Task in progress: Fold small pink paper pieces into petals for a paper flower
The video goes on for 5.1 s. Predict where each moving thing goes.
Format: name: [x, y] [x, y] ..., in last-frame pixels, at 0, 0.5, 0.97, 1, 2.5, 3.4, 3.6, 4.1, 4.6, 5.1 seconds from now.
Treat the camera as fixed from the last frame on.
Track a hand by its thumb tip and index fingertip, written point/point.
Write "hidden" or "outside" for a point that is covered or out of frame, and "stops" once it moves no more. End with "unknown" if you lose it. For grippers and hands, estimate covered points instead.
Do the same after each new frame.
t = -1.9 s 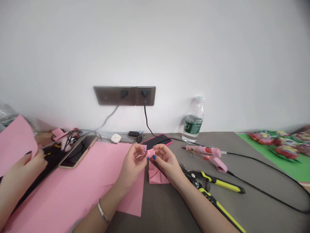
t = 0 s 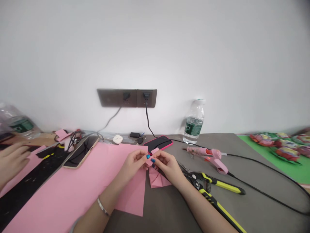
small folded pink paper piece: [150, 161] [143, 158] [148, 159] [148, 158] [151, 158] hidden hidden hidden hidden hidden
larger creased pink paper square: [156, 179] [156, 179] [156, 179] [156, 179] [156, 179] [158, 163] [157, 162] [152, 157] stops
left hand: [151, 155]/[150, 159] [144, 155]/[144, 162] [148, 157]/[148, 158] [148, 157]/[148, 158] [150, 161]/[151, 157] [153, 165]/[151, 161] [157, 172]/[156, 163] [149, 160]/[148, 161] [146, 158]/[150, 164] [154, 164]/[152, 160]
right hand: [152, 158]/[153, 161] [154, 155]/[155, 160] [152, 166]/[152, 163] [152, 162]/[151, 161] [152, 161]/[159, 165] [159, 163]/[158, 156] [159, 157]/[157, 150] [155, 164]/[153, 149] [158, 156]/[160, 154] [160, 153]/[159, 153]

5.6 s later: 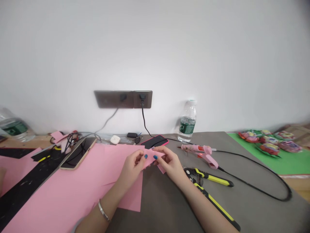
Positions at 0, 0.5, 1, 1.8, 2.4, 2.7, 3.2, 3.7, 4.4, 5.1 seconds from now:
larger creased pink paper square: [151, 157] [150, 158] [154, 161] [151, 157] [144, 160] [147, 161] [151, 156] [153, 153] [153, 151] [154, 160]
left hand: [147, 155]/[147, 161] [150, 156]/[149, 163] [155, 163]/[153, 154] [154, 160]/[154, 150] [147, 160]/[147, 148] [148, 158]/[146, 149] [146, 151]/[144, 145] [148, 155]/[147, 148] [146, 155]/[148, 155] [151, 158]/[153, 159]
right hand: [154, 155]/[152, 151] [157, 153]/[157, 153] [158, 152]/[159, 154] [154, 156]/[152, 155] [156, 154]/[155, 157] [152, 158]/[153, 162] [159, 150]/[160, 149] [161, 149]/[158, 145] [159, 152]/[158, 154] [154, 156]/[157, 159]

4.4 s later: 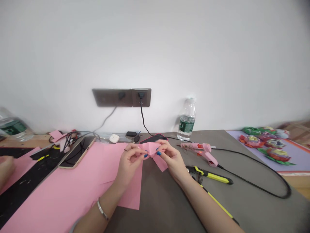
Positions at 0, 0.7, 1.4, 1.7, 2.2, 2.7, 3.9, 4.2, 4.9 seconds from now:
small folded pink paper piece: hidden hidden hidden hidden hidden [136, 156] [138, 152] [144, 154] [146, 156]
larger creased pink paper square: [152, 150] [152, 158] [149, 157] [147, 155] [147, 158] [161, 174] [155, 148] [159, 151] [158, 152]
left hand: [145, 154]/[147, 154] [150, 156]/[152, 158] [150, 155]/[150, 157] [145, 149]/[148, 151] [149, 153]/[149, 155] [164, 169]/[164, 171] [141, 153]/[138, 156] [145, 152]/[139, 156] [148, 157]/[145, 150]
right hand: [158, 151]/[157, 152] [153, 154]/[156, 157] [151, 155]/[153, 159] [151, 159]/[150, 149] [154, 163]/[151, 159] [164, 182]/[163, 177] [160, 148]/[161, 153] [163, 145]/[162, 150] [162, 146]/[163, 149]

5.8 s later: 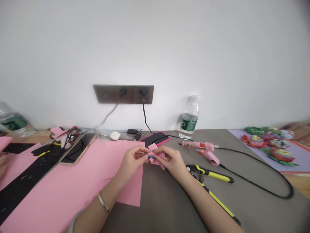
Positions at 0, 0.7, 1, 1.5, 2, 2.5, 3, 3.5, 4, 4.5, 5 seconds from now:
left hand: [152, 155]/[151, 154] [151, 156]/[151, 152] [150, 155]/[151, 153] [150, 156]/[151, 155] [146, 155]/[150, 154] [145, 150]/[147, 151] [151, 154]/[150, 153] [146, 155]/[149, 154] [147, 152]/[143, 150] [145, 154]/[144, 157] [144, 152]/[146, 154]
right hand: [153, 154]/[154, 156] [158, 154]/[153, 154] [156, 152]/[154, 152] [155, 151]/[155, 154] [155, 151]/[154, 154] [155, 152]/[154, 150] [155, 151]/[155, 153] [159, 152]/[160, 156] [158, 154]/[158, 160] [155, 155]/[157, 154] [153, 158]/[153, 155]

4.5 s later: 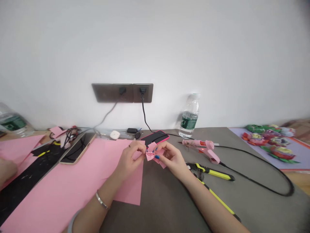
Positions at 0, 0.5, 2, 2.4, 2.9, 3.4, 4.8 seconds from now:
left hand: [145, 153]/[144, 156] [144, 151]/[146, 153] [150, 151]/[151, 146] [148, 149]/[145, 149] [149, 155]/[150, 154] [147, 159]/[147, 160] [149, 151]/[145, 156]

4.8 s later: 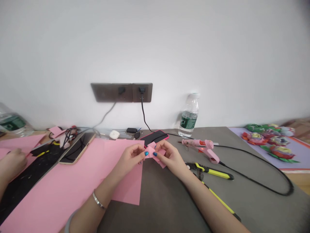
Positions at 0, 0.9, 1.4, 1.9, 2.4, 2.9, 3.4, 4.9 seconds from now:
left hand: [148, 151]/[145, 156] [151, 155]/[151, 149] [143, 153]/[148, 152] [146, 152]/[149, 152] [143, 154]/[145, 147] [142, 153]/[145, 153] [145, 153]/[147, 153] [148, 157]/[149, 165]
right hand: [153, 151]/[157, 151] [152, 153]/[149, 152] [155, 150]/[152, 151] [154, 149]/[156, 153] [151, 156]/[156, 157] [152, 156]/[149, 156] [154, 154]/[151, 154] [154, 154]/[148, 154]

